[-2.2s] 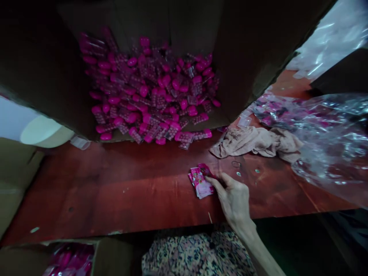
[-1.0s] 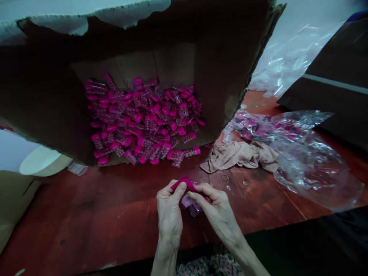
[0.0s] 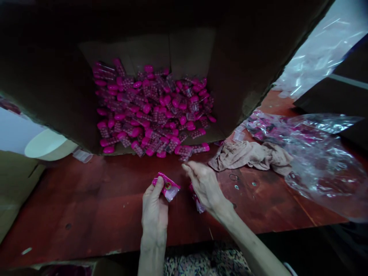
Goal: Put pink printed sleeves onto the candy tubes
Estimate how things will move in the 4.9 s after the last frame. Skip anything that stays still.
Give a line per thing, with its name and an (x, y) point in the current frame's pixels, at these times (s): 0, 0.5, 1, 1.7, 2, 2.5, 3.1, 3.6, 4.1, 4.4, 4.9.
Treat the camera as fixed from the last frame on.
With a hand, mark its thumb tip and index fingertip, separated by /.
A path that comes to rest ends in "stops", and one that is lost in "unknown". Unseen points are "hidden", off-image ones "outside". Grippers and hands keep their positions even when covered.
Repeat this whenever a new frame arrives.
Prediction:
pink printed sleeve: (167, 186) (153, 183) (160, 178) (170, 171) (169, 174) (170, 178) (175, 177) (183, 173) (176, 173) (177, 174) (173, 178)
clear candy tube with pink cap: (184, 150) (183, 161) (179, 188) (188, 188) (187, 190) (189, 190) (195, 187) (201, 190) (193, 189) (195, 192) (190, 196)
left hand: (163, 176)/(163, 179) (149, 175)/(147, 177) (155, 171)/(159, 172) (180, 175)/(177, 170) (182, 174)/(179, 171) (181, 173)/(186, 175) (186, 176)/(189, 173) (192, 179)/(199, 176) (180, 178)/(189, 177) (185, 185)/(190, 181) (176, 184)/(186, 177)
right hand: (185, 166)/(183, 175) (187, 168)/(187, 161) (185, 197)/(181, 186) (193, 198)/(193, 186) (193, 197)/(191, 187) (192, 197)/(192, 182) (199, 197)/(197, 180) (200, 200)/(205, 183) (193, 198)/(193, 184) (194, 203)/(197, 185) (189, 208)/(191, 188)

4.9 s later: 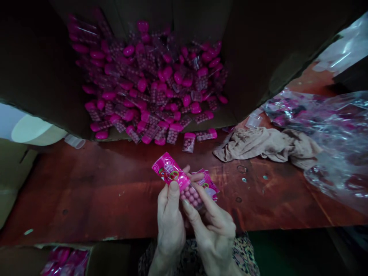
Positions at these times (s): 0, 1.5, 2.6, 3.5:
pink printed sleeve: (170, 171) (152, 177) (155, 178) (165, 174)
clear candy tube with pink cap: (190, 192) (172, 192) (175, 196) (176, 196)
left hand: (173, 178)/(186, 170) (163, 176)/(176, 174) (164, 179)/(175, 169) (167, 184)/(179, 181)
right hand: (187, 205)/(192, 183) (171, 202)/(171, 186) (169, 204)/(169, 171) (171, 203)/(174, 181)

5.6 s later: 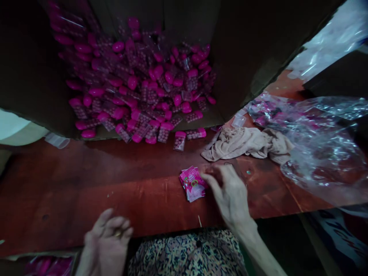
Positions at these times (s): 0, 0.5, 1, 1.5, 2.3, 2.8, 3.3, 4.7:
pink printed sleeve: (193, 182) (195, 179) (190, 182) (156, 179) (146, 171) (148, 172) (152, 171) (161, 165)
clear candy tube with pink cap: (179, 141) (179, 141) (179, 141) (180, 138) (169, 182) (172, 183) (172, 185) (179, 183)
left hand: (102, 222)/(115, 208) (186, 188)/(186, 184) (184, 179)/(183, 180) (148, 169)/(147, 172) (134, 164)/(141, 162) (136, 163)/(142, 165) (149, 164)/(151, 168) (164, 167)/(178, 166)
right hand: (206, 169)/(209, 169) (204, 179)/(205, 189) (193, 185)/(192, 190) (176, 144)/(182, 143) (165, 190)/(168, 176) (170, 190)/(173, 177) (170, 190)/(173, 180) (176, 190)/(176, 172)

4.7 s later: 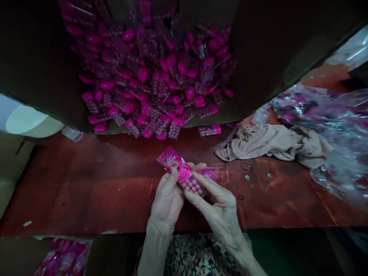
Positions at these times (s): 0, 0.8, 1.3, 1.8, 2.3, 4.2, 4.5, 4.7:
pink printed sleeve: (207, 174) (207, 174) (207, 174) (207, 174) (207, 174) (207, 174) (208, 185) (209, 188)
left hand: (176, 165)/(191, 166) (183, 172)/(190, 171) (186, 172)/(201, 172) (180, 171)/(194, 174) (176, 170)/(182, 166) unknown
right hand: (189, 191)/(189, 171) (191, 194)/(187, 176) (191, 192)/(193, 177) (184, 193)/(187, 179) (184, 189)/(187, 175) (232, 154)/(235, 148) (205, 181)/(215, 187) (213, 177)/(216, 186)

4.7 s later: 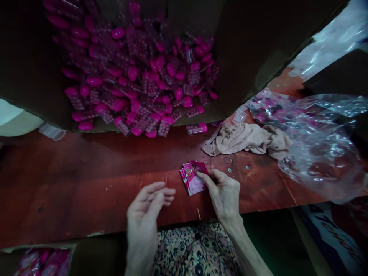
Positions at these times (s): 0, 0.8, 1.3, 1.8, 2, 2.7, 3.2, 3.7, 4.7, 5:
pink printed sleeve: (195, 177) (203, 172) (203, 171) (213, 165) (208, 177) (167, 178) (149, 169) (129, 161) (121, 154) (127, 151)
clear candy tube with pink cap: (196, 129) (196, 129) (196, 129) (196, 129) (196, 129) (196, 129) (196, 129) (194, 129) (164, 165) (168, 165)
left hand: (164, 191)/(164, 185) (194, 185)/(197, 177) (196, 179)/(199, 175) (197, 180)/(198, 177) (202, 177)/(198, 166) (167, 164)/(165, 169) (158, 159)/(156, 161) (135, 150)/(131, 153) (140, 146)/(142, 150) (152, 146)/(159, 149)
right hand: (200, 171)/(202, 179) (213, 165)/(207, 168) (207, 164)/(200, 169) (219, 161)/(211, 164) (210, 168)/(204, 172) (172, 176)/(175, 197) (164, 164)/(170, 181) (185, 135)/(188, 132) (163, 172)/(165, 152) (166, 172)/(165, 157)

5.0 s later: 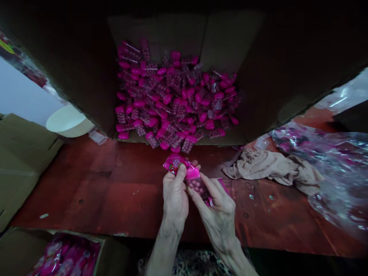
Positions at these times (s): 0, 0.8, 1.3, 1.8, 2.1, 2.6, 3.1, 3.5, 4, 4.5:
pink printed sleeve: (177, 165) (190, 167) (174, 167) (177, 169) (178, 169) (171, 172) (177, 172) (178, 174) (178, 173) (181, 179)
clear candy tube with pink cap: (195, 181) (203, 187) (186, 187) (192, 193) (191, 194) (187, 195) (188, 195) (191, 197) (187, 198) (188, 200)
left hand: (186, 162)/(190, 165) (198, 173)/(206, 172) (181, 169)/(192, 173) (184, 174)/(195, 176) (184, 176)/(195, 178) (182, 175)/(190, 175) (176, 178)/(191, 176) (177, 181)/(193, 178) (166, 181)/(174, 179) (180, 185)/(185, 186)
right hand: (195, 187)/(195, 173) (198, 194)/(200, 177) (190, 202)/(193, 188) (200, 205)/(199, 188) (198, 206)/(197, 188) (196, 202)/(193, 188) (195, 204)/(193, 190) (199, 204)/(198, 190) (195, 204)/(192, 191) (186, 208)/(183, 198)

